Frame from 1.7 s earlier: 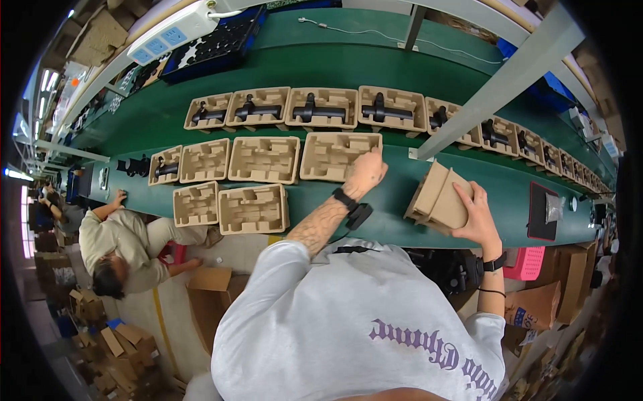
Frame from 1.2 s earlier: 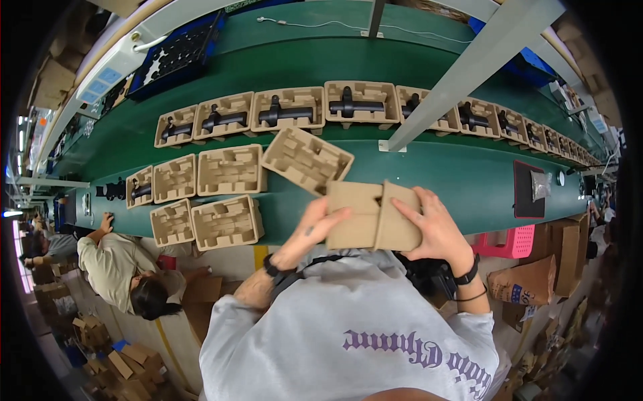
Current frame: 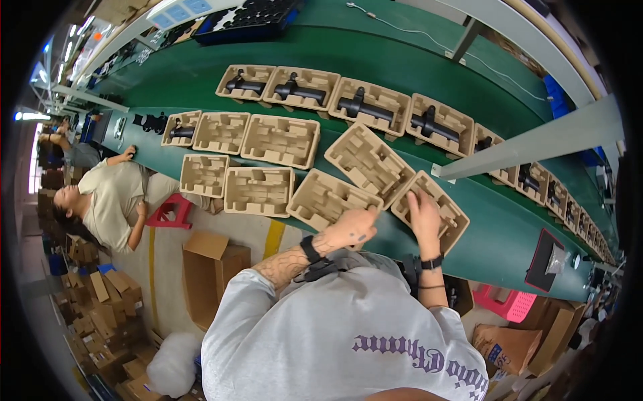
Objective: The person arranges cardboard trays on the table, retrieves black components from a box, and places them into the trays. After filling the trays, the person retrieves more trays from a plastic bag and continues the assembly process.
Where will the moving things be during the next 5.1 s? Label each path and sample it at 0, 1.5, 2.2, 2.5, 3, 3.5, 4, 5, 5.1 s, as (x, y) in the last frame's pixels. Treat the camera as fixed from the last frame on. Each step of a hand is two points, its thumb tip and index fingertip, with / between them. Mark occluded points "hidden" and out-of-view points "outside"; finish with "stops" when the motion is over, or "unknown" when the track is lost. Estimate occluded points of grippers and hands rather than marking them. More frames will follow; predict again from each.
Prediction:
molded cardboard tray: (333, 204) (329, 216) stops
molded cardboard tray: (431, 212) (408, 180) stops
black microphone with mount: (155, 123) (155, 123) (149, 131) (155, 153) (220, 131) (220, 135) (211, 131) stops
black microphone with mount: (141, 120) (141, 120) (141, 120) (141, 120) (142, 122) (156, 120) (182, 135) (261, 141) (261, 141)
left hand: (372, 227)/(368, 217) (192, 158)/(196, 152) (135, 136)/(141, 136) (160, 157)/(168, 150) (140, 122)/(135, 117) (139, 125)/(147, 123) (173, 151)/(172, 164) (187, 203)/(202, 214) (199, 221)/(213, 234)
right hand: (412, 194)/(419, 193) (246, 147)/(250, 136) (141, 173)/(152, 152) (152, 160)/(154, 141) (226, 138)/(225, 122) (229, 128)/(222, 120) (158, 155)/(171, 135) (255, 188)/(263, 178) (267, 235)/(272, 227)

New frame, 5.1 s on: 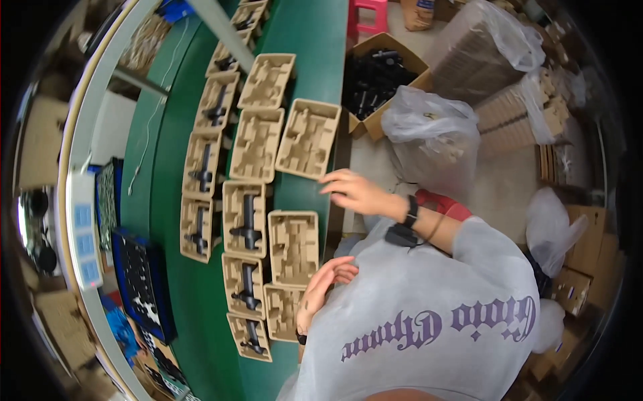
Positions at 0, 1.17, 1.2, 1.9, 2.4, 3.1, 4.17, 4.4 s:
left hand: (330, 268)/(346, 255) (342, 105)/(329, 105) (345, 105)/(331, 105) (346, 109)/(335, 104) (350, 109)/(336, 104) (356, 114)/(345, 109) (345, 79)/(337, 87) (342, 87)/(332, 88)
right hand: (337, 197)/(327, 193) (424, 126)/(420, 124) (424, 127)/(420, 125) (414, 127)/(409, 125) (414, 126)/(409, 125) (409, 125)/(404, 124) (415, 123)/(409, 121) (416, 124)/(411, 122)

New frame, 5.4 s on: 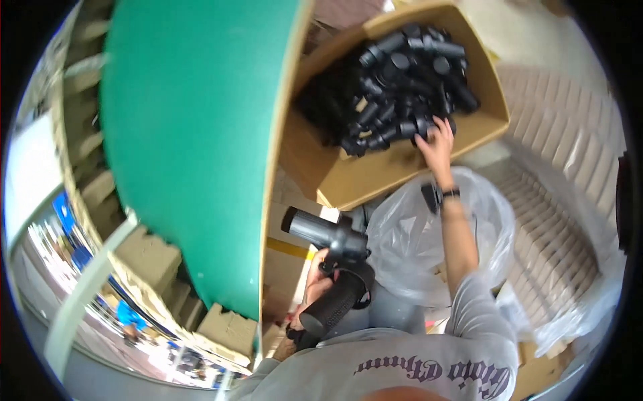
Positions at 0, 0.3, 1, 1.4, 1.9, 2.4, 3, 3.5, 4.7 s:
black microphone with mount: (427, 127) (432, 234) (164, 262) (157, 283) stops
black microphone with mount: (327, 234) (348, 301) outside (208, 395) (177, 340) (187, 324) stops
black microphone with mount: hidden hidden outside outside (233, 382) (231, 376) (244, 389) (231, 342) (225, 351)
black microphone with mount: (337, 299) (357, 330) outside (236, 397) (245, 383) (246, 377) (245, 370) (255, 362) (246, 376)
left hand: (336, 278)/(333, 247) (344, 334)/(348, 313) outside outside/(218, 390) (227, 383)/(229, 375) (234, 378)/(234, 374) (252, 383)/(236, 372) (247, 364)/(244, 359) (247, 375)/(241, 368)
right hand: (419, 137)/(430, 136) (442, 250)/(449, 240) (160, 260)/(144, 240) (189, 388)/(176, 396) (184, 333)/(168, 336) (208, 363)/(184, 357) (255, 398)/(231, 381) (237, 352)/(229, 339) (251, 393)/(224, 388)

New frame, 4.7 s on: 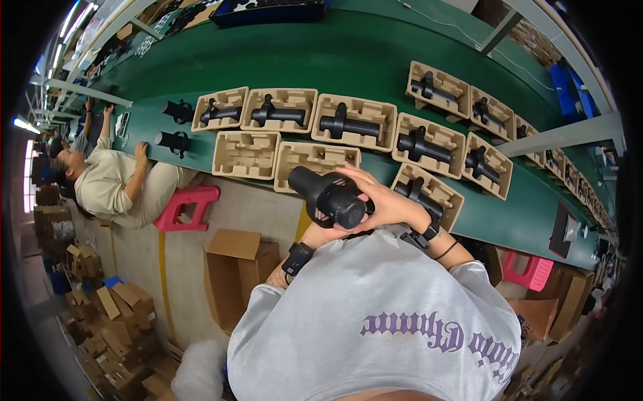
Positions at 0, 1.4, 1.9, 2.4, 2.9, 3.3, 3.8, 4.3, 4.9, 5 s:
black microphone with mount: (330, 197) (304, 210) (303, 206) (325, 201) (306, 168) (317, 172) (199, 150) stops
black microphone with mount: (174, 141) (174, 141) (174, 141) (174, 141) (174, 141) (174, 141) (174, 141) (173, 145) (214, 182) (222, 156)
left hand: (346, 205)/(359, 197) (320, 210)/(304, 193) (282, 202)/(301, 181) (314, 211)/(314, 198) (281, 183)/(275, 173) (296, 167)/(293, 151) (61, 292)/(58, 304) (176, 140)/(168, 136) (216, 163)/(224, 156) (189, 147)/(199, 143)
right hand: (358, 226)/(343, 174) (342, 212)/(341, 220) (338, 227)/(344, 230) (341, 232)/(311, 171) (315, 181)/(307, 146) (329, 171)/(322, 153) (258, 136)/(253, 125) (255, 153)/(255, 145) (228, 181)/(217, 160) (238, 169)/(233, 145)

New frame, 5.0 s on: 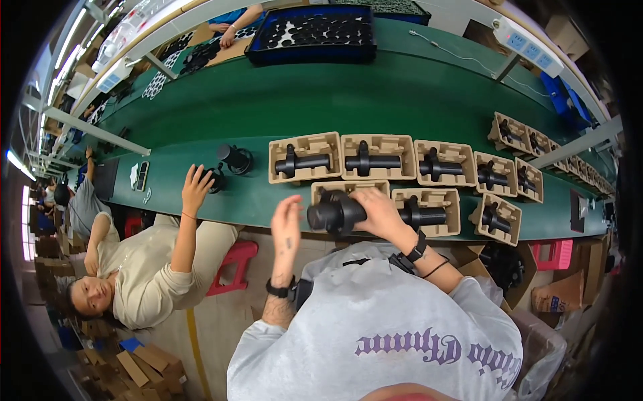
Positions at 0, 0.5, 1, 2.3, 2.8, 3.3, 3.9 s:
molded cardboard tray: (304, 157) (304, 157) (304, 157) (298, 157) (293, 161) (297, 154) (263, 113)
molded cardboard tray: (378, 157) (378, 157) (378, 157) (377, 156) (374, 158) (376, 154) (333, 107)
molded cardboard tray: (445, 163) (445, 163) (445, 163) (432, 167) (432, 170) (430, 170) (399, 118)
molded cardboard tray: (495, 174) (495, 174) (495, 174) (492, 173) (494, 175) (493, 172) (462, 123)
black microphone with mount: (301, 162) (301, 162) (301, 162) (289, 164) (284, 166) (293, 162) (261, 118)
black microphone with mount: (372, 161) (372, 161) (372, 161) (371, 162) (369, 164) (369, 159) (327, 112)
black microphone with mount: (440, 167) (440, 167) (440, 167) (427, 172) (426, 174) (426, 174) (396, 122)
black microphone with mount: (492, 177) (492, 177) (492, 177) (489, 175) (491, 177) (491, 174) (460, 126)
left hand: (298, 205)/(303, 200) (398, 373)/(465, 359) (455, 386)/(472, 352) (323, 155)/(310, 159) (314, 165)/(306, 166) (334, 154)/(323, 159) (290, 117)/(287, 115)
right hand: (355, 224)/(349, 199) (360, 210)/(343, 193) (361, 217)/(345, 198) (470, 175)/(476, 172) (476, 173)/(477, 166) (464, 172)/(469, 171) (432, 120)/(435, 123)

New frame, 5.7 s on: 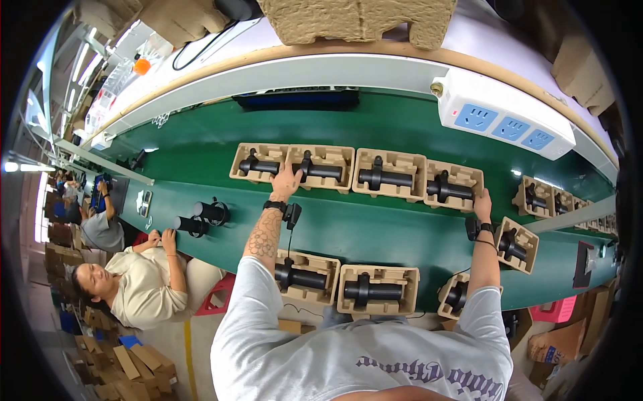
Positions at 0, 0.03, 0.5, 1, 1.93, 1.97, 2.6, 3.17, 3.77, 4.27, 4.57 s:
molded cardboard tray: (320, 167) (320, 167) (327, 166) (320, 165) (301, 154) (295, 160) stops
molded cardboard tray: (389, 173) (389, 173) (393, 173) (388, 174) (347, 160) (342, 163) stops
molded cardboard tray: (454, 186) (454, 185) (457, 187) (453, 188) (393, 167) stops
molded cardboard tray: (304, 277) (304, 277) (304, 277) (304, 277) (304, 277) (304, 277) (419, 262) (419, 257) (419, 255) (408, 253) (410, 254)
molded cardboard tray: (378, 289) (378, 289) (378, 289) (378, 289) (378, 289) (378, 289) (473, 272) (472, 262) (474, 262) (467, 261) (466, 262)
molded cardboard tray: (455, 296) (455, 296) (455, 296) (455, 296) (455, 296) (455, 296) (455, 296) (509, 271) (500, 269) stops
molded cardboard tray: (515, 245) (515, 245) (515, 245) (515, 245) (515, 245) (515, 245) (515, 245) (515, 245) (523, 239) (520, 268) (514, 279)
black microphone with mount: (258, 165) (258, 166) (263, 164) (258, 163) (255, 153) (249, 159) (255, 160) stops
black microphone with mount: (318, 169) (317, 169) (325, 168) (318, 167) (301, 157) (296, 162) stops
black microphone with mount: (385, 177) (385, 177) (389, 177) (384, 177) (345, 163) stops
black microphone with mount: (512, 247) (512, 247) (512, 247) (512, 247) (512, 247) (512, 247) (512, 247) (512, 247) (521, 240) (517, 270) (511, 280)
black microphone with mount: (449, 189) (449, 188) (453, 190) (448, 191) (391, 170) stops
black microphone with mount: (457, 297) (457, 297) (457, 297) (457, 297) (457, 297) (457, 297) (457, 297) (515, 273) (500, 270) stops
black microphone with mount: (299, 277) (299, 277) (299, 277) (299, 277) (299, 277) (299, 277) (409, 265) (409, 259) (409, 257) (399, 255) (400, 257)
black microphone with mount: (299, 277) (299, 277) (299, 277) (299, 277) (299, 277) (299, 277) (409, 265) (409, 259) (409, 257) (399, 255) (400, 257)
left hand: (300, 169)/(289, 156) (301, 169)/(288, 155) (304, 166)/(295, 158) (284, 175)/(270, 157) (362, 292)/(359, 287) (368, 287)/(367, 283) (433, 270)/(419, 266) (432, 262)/(422, 251) (433, 249)/(422, 251) (428, 251)/(416, 254) (427, 255)/(416, 254)
right hand: (479, 193)/(481, 186) (479, 194)/(480, 186) (479, 194)/(478, 185) (475, 196)/(475, 189) (400, 175)/(397, 168) (401, 174)/(399, 164) (534, 241)/(533, 234) (482, 270)/(487, 265) (516, 238)/(520, 236) (515, 276)/(517, 270) (504, 281)/(509, 276)

